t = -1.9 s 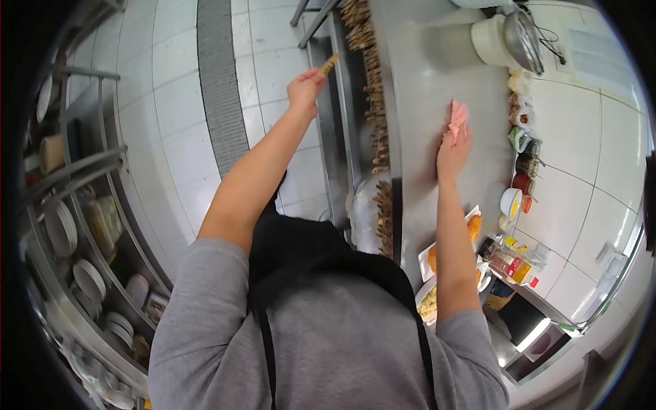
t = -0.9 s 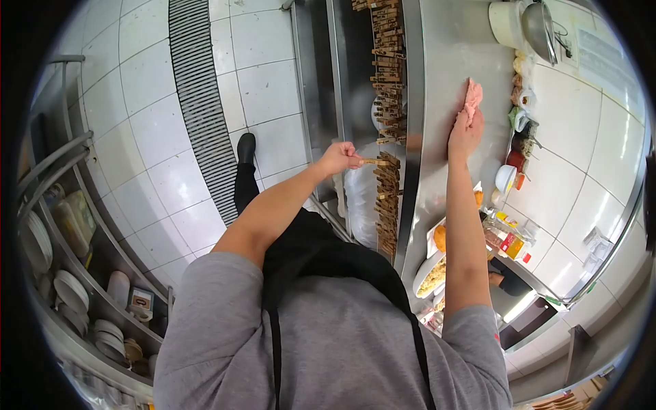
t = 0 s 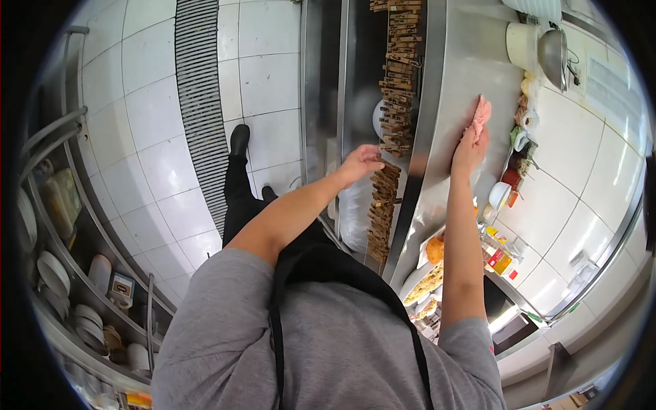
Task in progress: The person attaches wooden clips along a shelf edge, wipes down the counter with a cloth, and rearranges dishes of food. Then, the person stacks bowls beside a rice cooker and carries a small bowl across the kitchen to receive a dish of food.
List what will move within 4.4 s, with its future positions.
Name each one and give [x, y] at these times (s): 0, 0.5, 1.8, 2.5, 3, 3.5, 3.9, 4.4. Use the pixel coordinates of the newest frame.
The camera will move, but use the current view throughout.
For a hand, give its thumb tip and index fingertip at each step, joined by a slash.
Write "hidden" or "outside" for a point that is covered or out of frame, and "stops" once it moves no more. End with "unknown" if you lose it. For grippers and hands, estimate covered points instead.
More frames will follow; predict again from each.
wooden clip: hidden hidden hidden hidden hidden hidden [389, 61] [375, 63]
left hand: [383, 163]/[380, 156] [382, 145]/[382, 140] [384, 133]/[381, 128] [397, 123]/[393, 122] [380, 124]/[380, 122] [372, 80]/[371, 81] [380, 56]/[380, 61] [359, 58]/[361, 61]

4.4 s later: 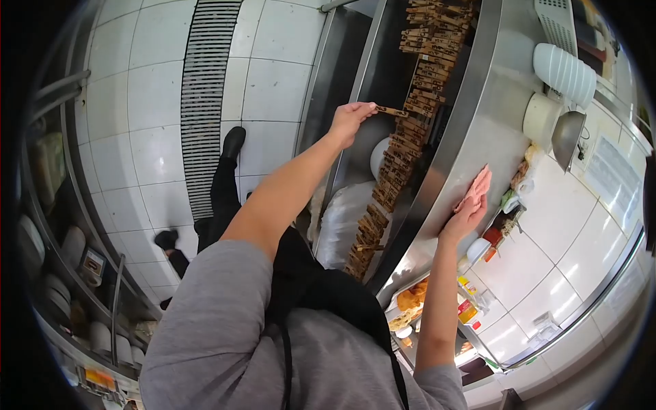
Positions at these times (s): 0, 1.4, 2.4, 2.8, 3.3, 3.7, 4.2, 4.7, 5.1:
left hand: [375, 102]/[376, 104] [412, 79]/[416, 86] outside [441, 7]/[430, 14] [411, 14]/[409, 12] [384, 149]/[385, 149] [393, 138]/[393, 139] [357, 255]/[353, 251] [367, 246]/[367, 238]

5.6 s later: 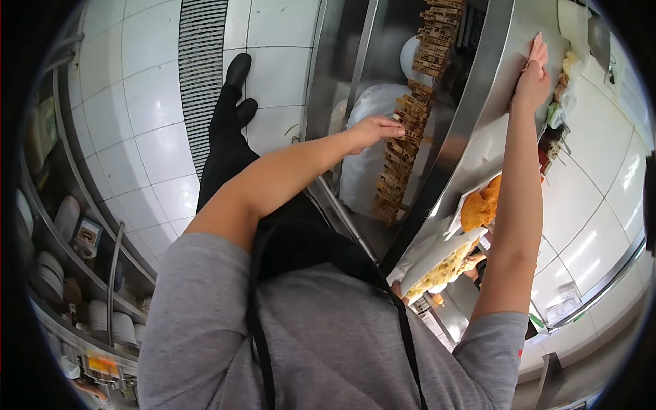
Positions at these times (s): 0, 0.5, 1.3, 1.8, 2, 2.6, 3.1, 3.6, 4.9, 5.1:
pink cloth: [538, 52] [539, 50] [538, 51] [538, 49] [536, 50] [534, 50] [532, 50] [538, 50] [520, 61] [520, 61]
round plate of fried rice: [441, 270] [441, 270] [441, 270] [441, 270] [441, 270] [441, 270] [441, 270] [441, 270] [565, 120] [570, 108]
left hand: [404, 130]/[403, 128] [410, 134]/[407, 128] [397, 125]/[397, 124] [380, 206]/[379, 198] [384, 202]/[384, 194] [383, 198]/[385, 194] [347, 135]/[343, 124] outside outside outside

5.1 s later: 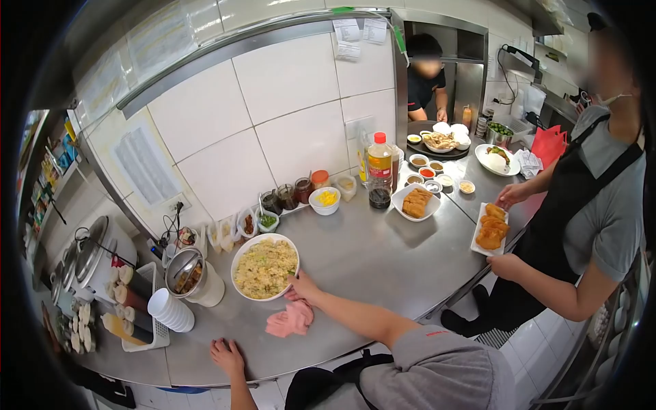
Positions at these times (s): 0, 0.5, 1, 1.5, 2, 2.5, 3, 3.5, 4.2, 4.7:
pink cloth: [290, 320] [286, 320] [364, 230] [400, 244] [404, 251] [404, 251] [404, 251] [404, 251] [386, 264] [370, 246]
square white dish of fried cutlet: [416, 202] [416, 202] [416, 202] [416, 202] [417, 202] [413, 212] [336, 250] [310, 247] stops
right hand: [287, 272]/[291, 270] [295, 328]/[286, 321] [366, 236]/[360, 226] [402, 240]/[403, 239] [427, 210]/[427, 210] [422, 222]/[421, 220] [356, 249]/[353, 249] [356, 245]/[353, 233] [363, 271]/[356, 264] [341, 255]/[339, 245]

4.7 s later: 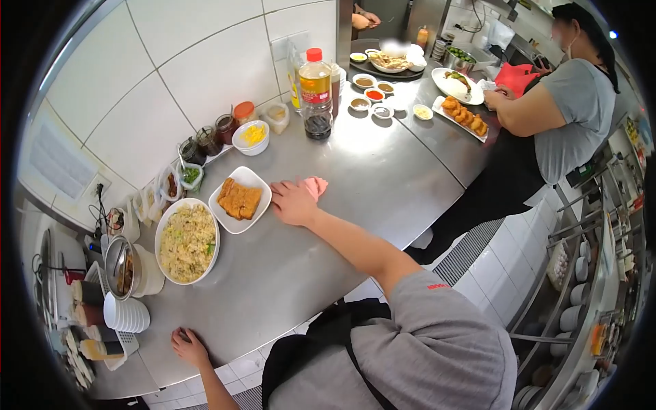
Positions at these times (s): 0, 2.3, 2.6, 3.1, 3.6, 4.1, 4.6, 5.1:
pink cloth: [311, 189] [474, 225] [413, 155] [293, 231] [290, 287] stops
clear plastic bag of pale garnish: [277, 116] [277, 116] [277, 116] [277, 116] [277, 116] [282, 115] [249, 104] [206, 161]
right hand: [277, 205]/[272, 193] [476, 209]/[470, 207] [388, 163]/[398, 150] [284, 258]/[275, 238] [272, 116]/[277, 114] [272, 112]/[280, 106] [235, 93]/[243, 89] [207, 153]/[208, 151]

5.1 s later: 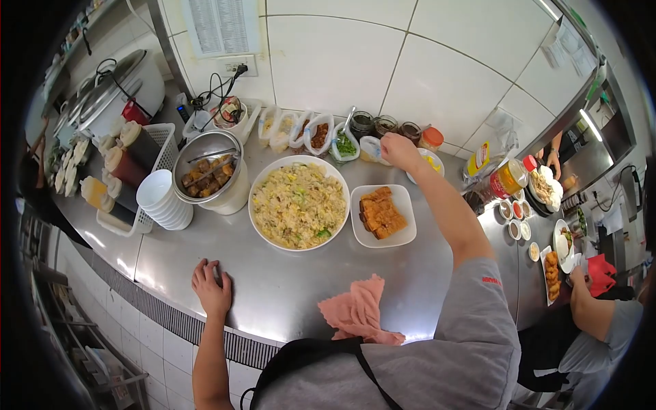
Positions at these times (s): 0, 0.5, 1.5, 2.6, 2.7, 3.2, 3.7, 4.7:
small white bowl of yellow pickles: [430, 164] [430, 164] [427, 168] [458, 159] [458, 159] [458, 159] [454, 156] [452, 158]
small white bowl of green garnish: hidden hidden [416, 177] [447, 166] stops
right hand: [384, 147]/[386, 146] [439, 139]/[440, 139] [439, 170]/[431, 175] [477, 297]/[470, 294] [470, 342]/[461, 338] [438, 266]/[440, 264] [451, 165]/[452, 162] [450, 163]/[453, 159]

